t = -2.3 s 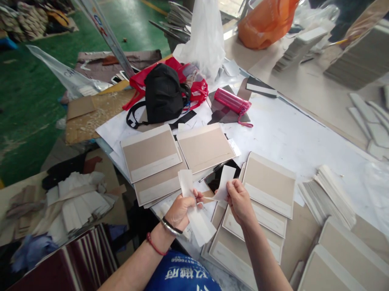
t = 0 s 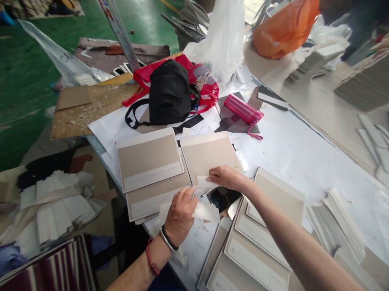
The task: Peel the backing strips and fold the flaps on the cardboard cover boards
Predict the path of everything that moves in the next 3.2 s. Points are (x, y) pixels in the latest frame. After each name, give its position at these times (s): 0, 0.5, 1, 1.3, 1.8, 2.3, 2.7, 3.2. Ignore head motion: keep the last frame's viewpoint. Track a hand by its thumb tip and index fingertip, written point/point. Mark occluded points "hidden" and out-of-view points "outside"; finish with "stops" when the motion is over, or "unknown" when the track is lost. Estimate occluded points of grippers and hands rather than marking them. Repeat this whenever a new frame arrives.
white backing paper strips: (193, 211) (194, 203) (195, 202) (196, 201) stops
white adhesive strip: (205, 184) (202, 179) (202, 180) (204, 181) (214, 174) (217, 173) stops
left hand: (187, 207)/(200, 202) (191, 196)/(199, 195) (193, 195)/(198, 195) (193, 193)/(197, 194) (192, 194)/(197, 194) (189, 196)/(198, 195) stops
right hand: (209, 179)/(215, 184) (204, 174)/(205, 177) (203, 175)/(203, 176) (202, 177)/(204, 174) (237, 167)/(239, 169) (236, 166)/(237, 165) (235, 166)/(236, 165) (241, 163)/(244, 162)

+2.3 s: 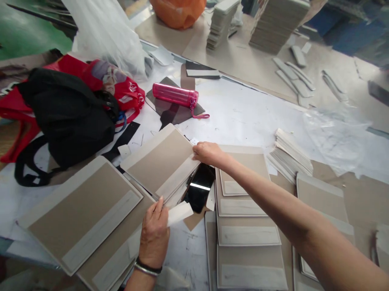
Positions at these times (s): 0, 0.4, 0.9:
right hand: (194, 158)/(196, 155) (194, 158)/(195, 155) (198, 151)/(201, 148)

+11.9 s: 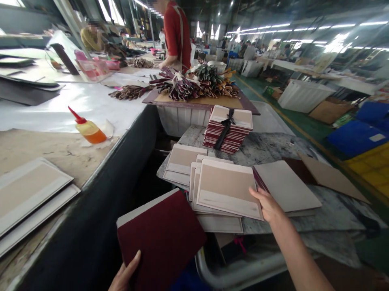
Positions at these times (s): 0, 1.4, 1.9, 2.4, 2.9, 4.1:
maroon and beige cover board: (162, 241) (179, 249) (180, 248) (173, 248) (172, 248) (153, 236)
maroon and beige cover board: (146, 208) (167, 205) (169, 204) (170, 207) (171, 206) hidden
maroon and beige cover board: (229, 188) (212, 204) (255, 205) (217, 206) (217, 213) (190, 257)
maroon and beige cover board: (210, 207) (210, 207) (210, 207) (210, 207) (211, 181) (157, 236)
left hand: (147, 252)/(143, 242) (169, 245)/(167, 236) (168, 247)/(167, 237) (166, 246)/(166, 238) (162, 245)/(165, 237) (167, 254)/(168, 248)
right hand: (247, 190)/(246, 188) (226, 197)/(231, 201) (249, 192)/(254, 195) (186, 201)/(199, 187) (191, 183)/(195, 187) unknown

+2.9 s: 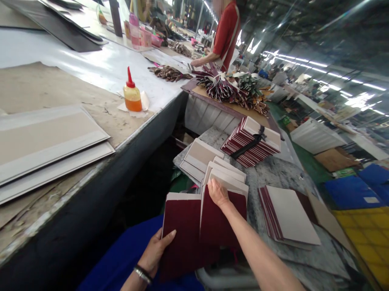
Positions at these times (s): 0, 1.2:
maroon and beige cover board: (184, 236) (167, 219)
maroon and beige cover board: (223, 217) (194, 250)
maroon and beige cover board: (230, 186) (170, 220)
left hand: (177, 230)/(177, 224) (181, 240)/(177, 235)

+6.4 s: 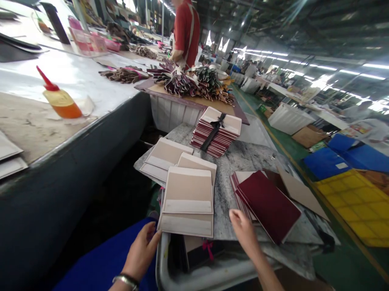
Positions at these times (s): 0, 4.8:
maroon and beige cover board: (198, 165) (191, 190)
right hand: (236, 215)/(233, 213) (167, 193)/(173, 184)

